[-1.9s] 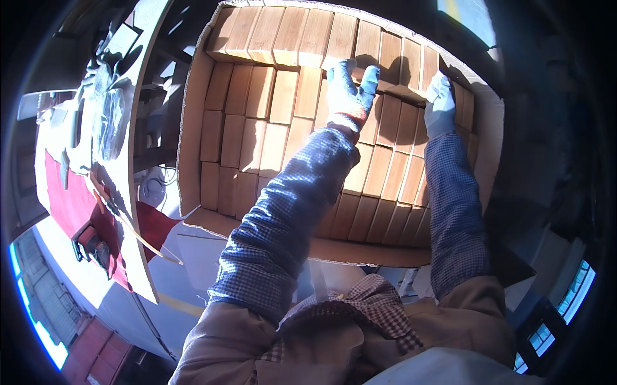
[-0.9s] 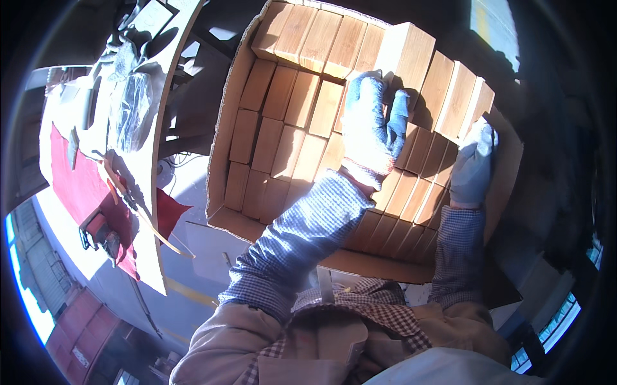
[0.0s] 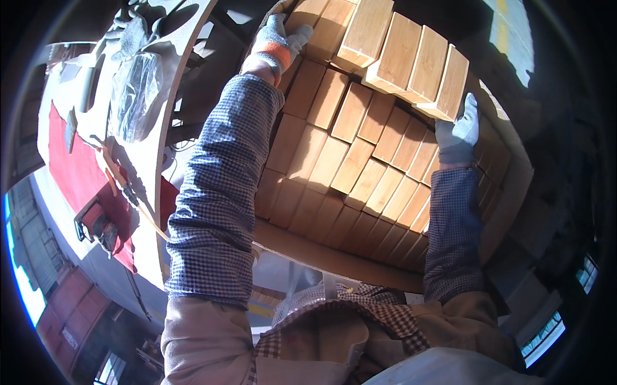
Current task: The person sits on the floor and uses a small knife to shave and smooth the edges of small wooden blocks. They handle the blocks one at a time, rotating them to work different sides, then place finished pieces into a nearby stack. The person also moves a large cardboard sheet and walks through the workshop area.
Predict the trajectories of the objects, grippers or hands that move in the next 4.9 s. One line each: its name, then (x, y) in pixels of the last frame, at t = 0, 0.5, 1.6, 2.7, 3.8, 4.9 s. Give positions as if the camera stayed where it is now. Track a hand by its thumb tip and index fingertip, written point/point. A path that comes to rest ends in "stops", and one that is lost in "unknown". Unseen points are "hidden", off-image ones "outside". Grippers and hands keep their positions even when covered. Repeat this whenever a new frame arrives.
stack of wooden blocks: (403, 58) (378, 48) (420, 116) (296, 284) (258, 260) (278, 265)
single wooden block: hidden hidden (363, 87) (279, 305) (250, 272) (273, 279)
left hand: (307, 30)/(284, 15) (280, 11)/(270, 4) (322, 100)/(316, 73) (272, 306)/(262, 297) (254, 291)/(252, 281) (255, 289)/(252, 280)
right hand: (469, 97)/(457, 86) (455, 94)/(445, 83) (450, 122)/(449, 109) (304, 257)/(309, 250) (276, 244)/(266, 243) (241, 257)/(222, 242)

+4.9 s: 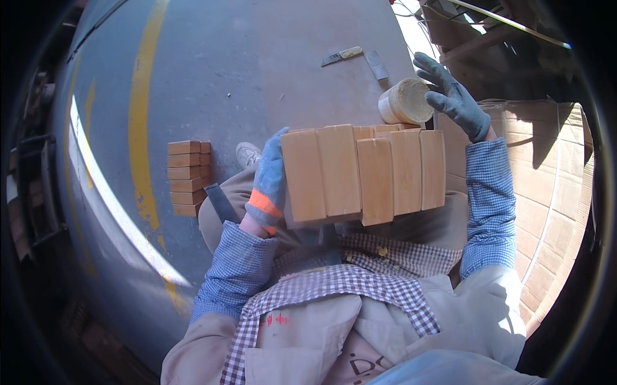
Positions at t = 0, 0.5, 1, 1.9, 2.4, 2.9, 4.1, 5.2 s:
stack of wooden blocks: (366, 173) (366, 172) (366, 167) (360, 145) (360, 145) (364, 139) (366, 153) (366, 153)
single wooden block: (304, 176) (305, 174) (303, 166) (342, 77) (343, 78) (331, 188) (306, 175) (306, 175)
small putty jar: (404, 103) (391, 83) (385, 49) (385, 49) (385, 49) (385, 49) (382, 56) hidden
round jar lid: (413, 100) (398, 75) (388, 41) (388, 41) (388, 41) (388, 41) (388, 46) hidden
left hand: (284, 146)/(291, 133) (289, 148)/(293, 132) (276, 142)/(297, 138) (254, 66)/(264, 64) (377, 221)/(384, 210) (318, 204)/(332, 199) (273, 85)/(277, 84) (275, 75)/(279, 73)
right hand: (425, 96)/(416, 58) (394, 90)/(382, 49) (453, 110)/(431, 108) (451, 182)/(436, 170) (384, 73)/(375, 61) (430, 114)/(416, 108) (357, 31)/(359, 19) (339, 52)/(339, 47)

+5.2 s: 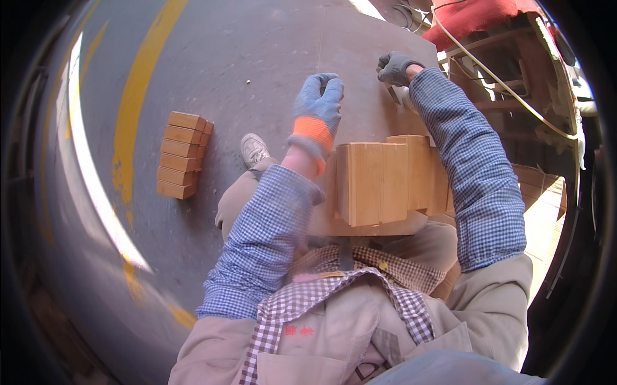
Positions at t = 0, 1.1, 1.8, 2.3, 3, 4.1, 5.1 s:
small putty jar: hidden (438, 99) (422, 100) (423, 99) (420, 105) stops
round jar lid: hidden (443, 94) (429, 95) (428, 95) (425, 101) (432, 101) (387, 99)
small putty knife: (389, 87) (435, 134) (427, 128) (427, 128) hidden hidden (421, 97)
left hand: (340, 80)/(339, 79) (387, 82)/(378, 56) (410, 102)/(437, 86) (412, 108)/(432, 85) (405, 110)/(434, 96) (418, 118)/(438, 97) (350, 80)/(332, 66)
right hand: (379, 76)/(379, 71) (438, 128)/(433, 134) (435, 137)/(433, 137) (428, 144)/(430, 128) (443, 114)/(428, 108) (421, 102)/(416, 97) (427, 101)/(425, 94)

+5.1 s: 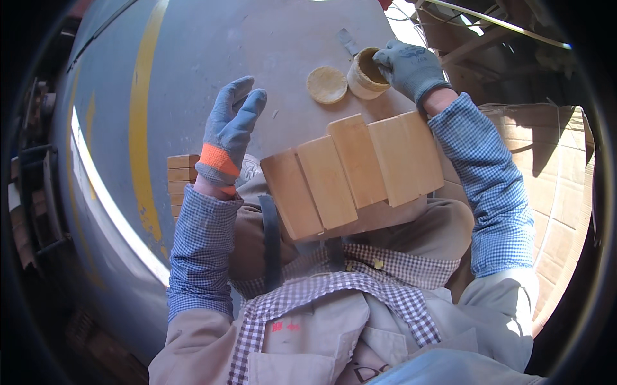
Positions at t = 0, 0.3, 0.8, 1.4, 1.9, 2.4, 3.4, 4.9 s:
small putty knife: (380, 64) (382, 62) (387, 65) (413, 200) (389, 217) (423, 216) (373, 198) (370, 197)
left hand: (260, 91)/(252, 81) (267, 142)/(255, 123) (290, 142)/(271, 116) (305, 161)/(296, 129) (306, 162)/(308, 142) (341, 233)/(346, 221) (343, 220)/(361, 187) (347, 214)/(359, 187)
right hand: (383, 66)/(380, 59) (383, 63)/(379, 57) (389, 67)/(382, 63) (420, 213)/(410, 193) (391, 233)/(391, 219) (417, 220)/(420, 206) (383, 217)/(381, 203) (379, 220)/(375, 205)

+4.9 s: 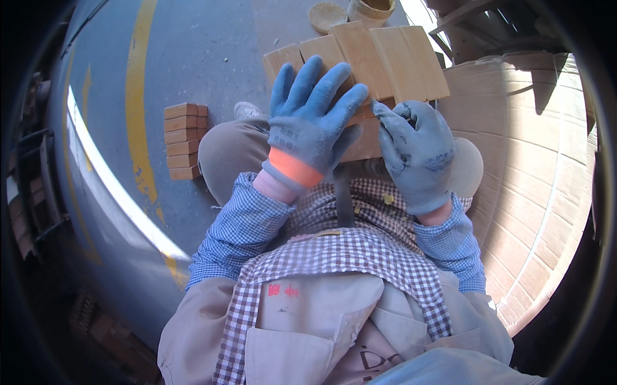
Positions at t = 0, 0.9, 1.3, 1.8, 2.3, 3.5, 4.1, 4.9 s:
single wooden block: (281, 64) (310, 90) (296, 106) (292, 116) (292, 141) (293, 161) stops
small putty knife: (377, 107) (337, 145) (331, 157) (324, 165) (337, 172) (312, 132) stops
left hand: (352, 129)/(365, 91) (288, 78)/(292, 62) (265, 88)/(273, 80) (271, 102)/(271, 89) (298, 192)/(267, 116) (261, 145)/(286, 127) (297, 163)/(290, 132) (267, 152)/(293, 136)
right hand: (388, 129)/(384, 107) (344, 153)/(336, 136) (334, 158)/(323, 136) (328, 166)/(316, 145) (347, 156)/(322, 156) (299, 167)/(300, 145) (320, 149)/(312, 148) (317, 145)/(312, 143)

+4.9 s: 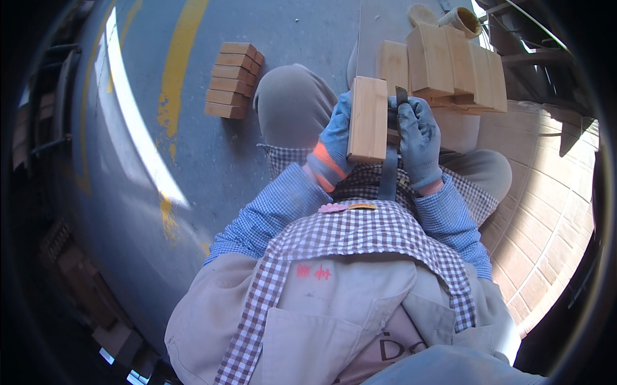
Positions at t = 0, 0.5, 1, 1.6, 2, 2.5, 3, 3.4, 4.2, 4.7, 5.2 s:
single wooden block: (368, 119) (370, 128) (371, 130) (371, 131) (371, 130) (371, 125) (371, 123) (367, 119) (366, 101) stops
small putty knife: (402, 98) (390, 97) (379, 102) (375, 111) (377, 103) (384, 115) (377, 125) (491, 53) (476, 27) (479, 43) (373, 98)
left hand: (345, 101)/(370, 97) (350, 103)/(374, 99) (350, 105)/(373, 101) (350, 104)/(373, 103) (350, 102)/(375, 101) (348, 105)/(371, 103) (345, 100)/(374, 106) (349, 103)/(377, 103) (340, 75)/(372, 81) (335, 77)/(375, 85) (337, 74)/(377, 83)
right hand: (401, 108)/(395, 106) (403, 115)/(396, 92) (397, 119)/(384, 99) (395, 128)/(380, 110) (397, 120)/(383, 101) (400, 131)/(391, 114) (393, 138)/(382, 121) (500, 70)/(495, 54) (474, 25)/(474, 24) (491, 52)/(476, 41) (399, 116)/(381, 96)

